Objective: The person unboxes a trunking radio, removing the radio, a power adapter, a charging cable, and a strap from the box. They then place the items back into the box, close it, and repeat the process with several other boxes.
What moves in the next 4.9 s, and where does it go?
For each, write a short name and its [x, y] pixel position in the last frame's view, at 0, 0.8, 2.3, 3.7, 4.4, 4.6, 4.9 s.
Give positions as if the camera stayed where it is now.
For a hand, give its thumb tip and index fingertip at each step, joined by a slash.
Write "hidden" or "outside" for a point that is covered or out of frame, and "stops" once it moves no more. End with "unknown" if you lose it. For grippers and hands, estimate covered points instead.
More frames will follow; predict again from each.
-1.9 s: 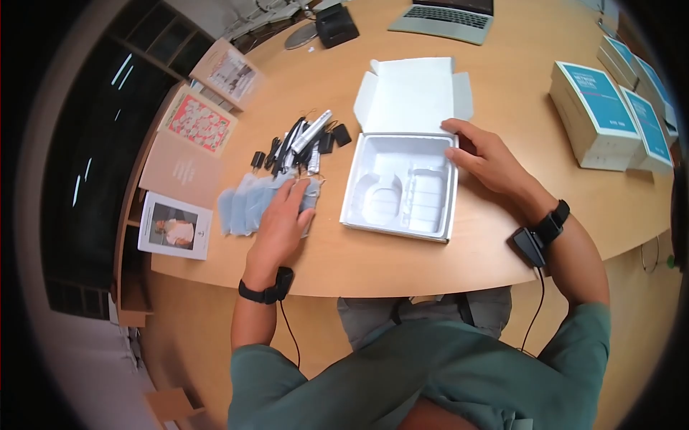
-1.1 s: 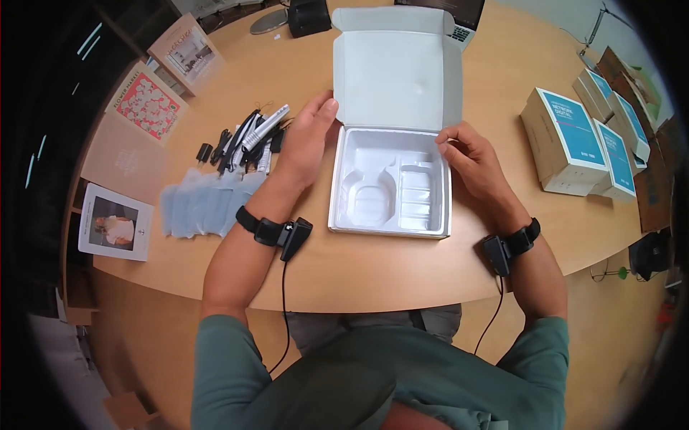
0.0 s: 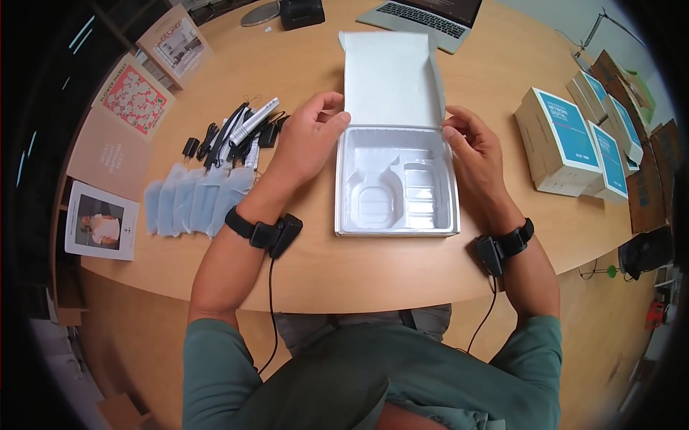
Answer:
left hand: [344, 117]/[335, 101] [339, 106]/[344, 95] [355, 147]/[350, 120] [346, 150]/[340, 113] [345, 148]/[332, 117] [345, 150]/[332, 121] [344, 149]/[331, 123]
right hand: [446, 129]/[444, 112] [434, 142]/[436, 109] [446, 146]/[436, 125] [444, 151]/[435, 132] [446, 146]/[441, 131] stops

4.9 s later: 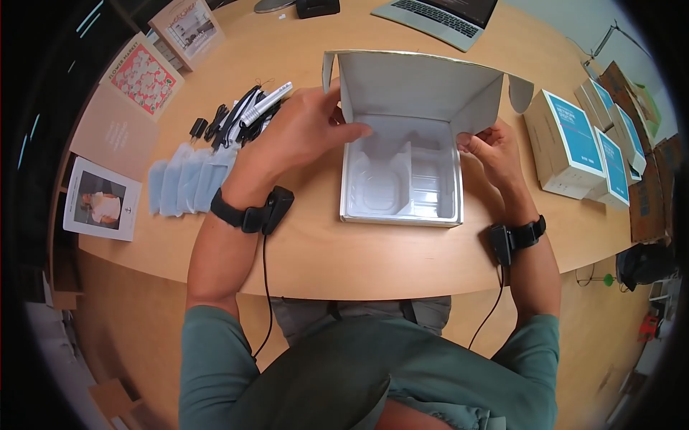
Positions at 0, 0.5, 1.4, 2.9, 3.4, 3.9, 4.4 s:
white cardboard box with teal lid: [403, 156] [403, 156] [398, 167] [415, 133] [397, 108] [397, 97] [397, 93]
left hand: [360, 133]/[347, 108] [360, 134]/[347, 104] [366, 141]/[355, 126] [410, 155]/[447, 147] [303, 102]/[331, 74] [311, 83]/[324, 60] [349, 95]/[344, 64]
right hand: [457, 136]/[458, 124] [454, 138]/[456, 122] [452, 135]/[448, 108] [450, 163]/[466, 113] [452, 151]/[474, 107] [450, 146]/[473, 105] [461, 135]/[474, 93]

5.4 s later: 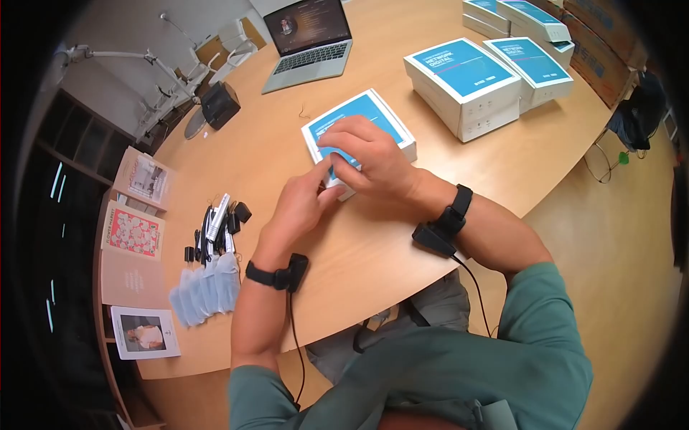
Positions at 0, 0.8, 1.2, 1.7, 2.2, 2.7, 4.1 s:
white cardboard box with teal lid: [357, 134] [398, 126] stops
thin twist tie: [303, 112] [303, 112] [303, 112] [303, 112] [303, 112] hidden [277, 196]
left hand: [338, 191]/[332, 162] [291, 216]/[294, 207] [272, 210]/[280, 220] [285, 217]/[289, 223] [285, 146]/[289, 144] [292, 125]/[290, 126] [266, 199]/[260, 201]
right hand: [337, 155]/[325, 145] [325, 193]/[317, 188] [296, 195]/[301, 201] [292, 192]/[297, 194] [295, 187]/[299, 189] [298, 174]/[299, 179] [282, 185]/[287, 193]

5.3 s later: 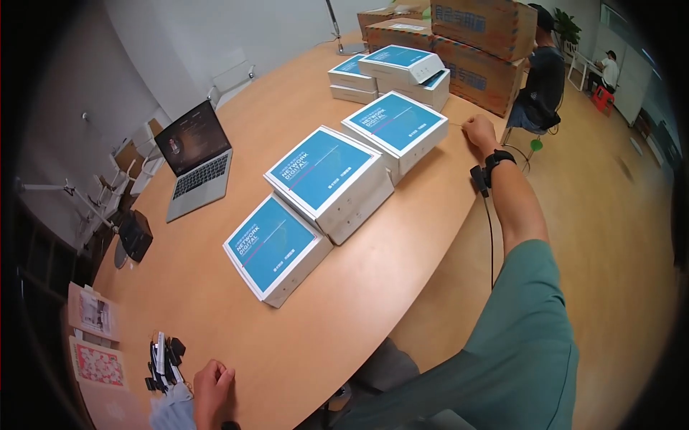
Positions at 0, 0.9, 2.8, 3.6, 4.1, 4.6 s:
right hand: [464, 124]/[466, 127] [471, 126]/[465, 120] [205, 335]/[211, 336] stops

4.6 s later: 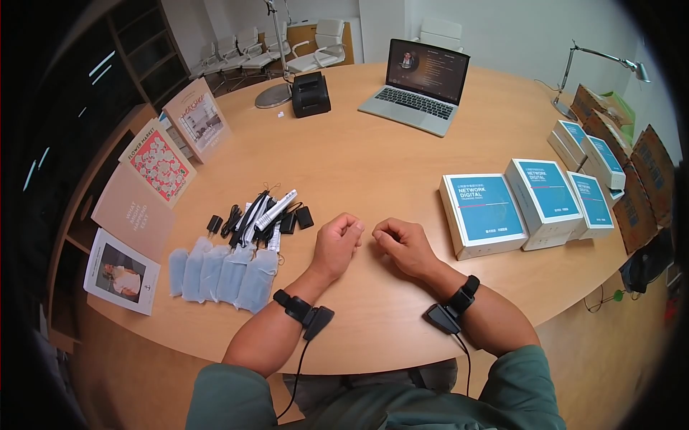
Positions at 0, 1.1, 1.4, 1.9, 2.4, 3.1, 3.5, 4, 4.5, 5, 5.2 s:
white cardboard box with teal lid: [483, 214] [483, 214] [483, 214] [480, 212] [416, 234] [422, 216] [416, 229] [394, 246] [381, 266] [385, 276] [383, 277]
right hand: [377, 234]/[375, 237] [377, 234]/[375, 237] [378, 233]/[376, 235] [455, 227]/[466, 200] [427, 224]/[445, 194] [458, 201]/[450, 187] [456, 202]/[443, 191] [436, 239]/[428, 209] [429, 262]/[417, 222] [420, 265]/[415, 219] [419, 266]/[411, 231]

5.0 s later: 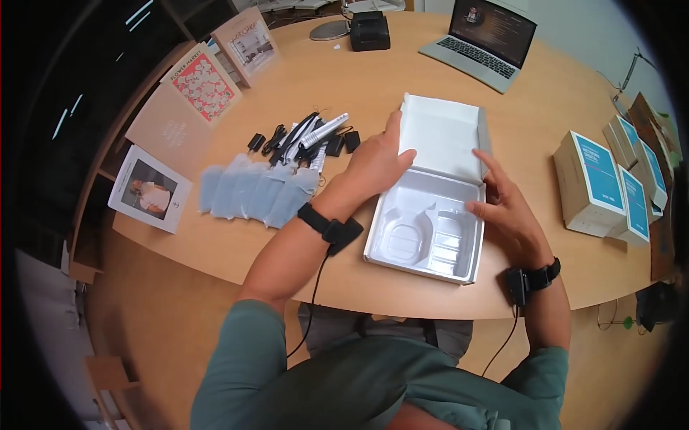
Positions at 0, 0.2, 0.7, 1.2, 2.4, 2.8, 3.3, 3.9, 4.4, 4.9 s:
long white wrapped accessory: [324, 131] [324, 131] [328, 127] [415, 128] [442, 187] stops
short black cable: hidden hidden hidden hidden hidden hidden [308, 142] [355, 121] [430, 159] [433, 163]
left hand: [410, 155]/[393, 114] [413, 152]/[398, 115] [319, 130]/[311, 122] [386, 126]/[385, 125] [381, 135]/[384, 143] [387, 140]/[395, 146] [401, 149]/[394, 131] [379, 131]/[386, 141] [416, 175]/[410, 163] [416, 179]/[410, 171]
right hand: [469, 206]/[471, 159] [467, 209]/[464, 172] [480, 197]/[479, 163] [477, 198]/[474, 164] [486, 134]/[482, 121] [328, 124]/[328, 121] [327, 134]/[328, 132] [377, 109]/[377, 106] [456, 162]/[456, 159] [452, 171]/[452, 168]

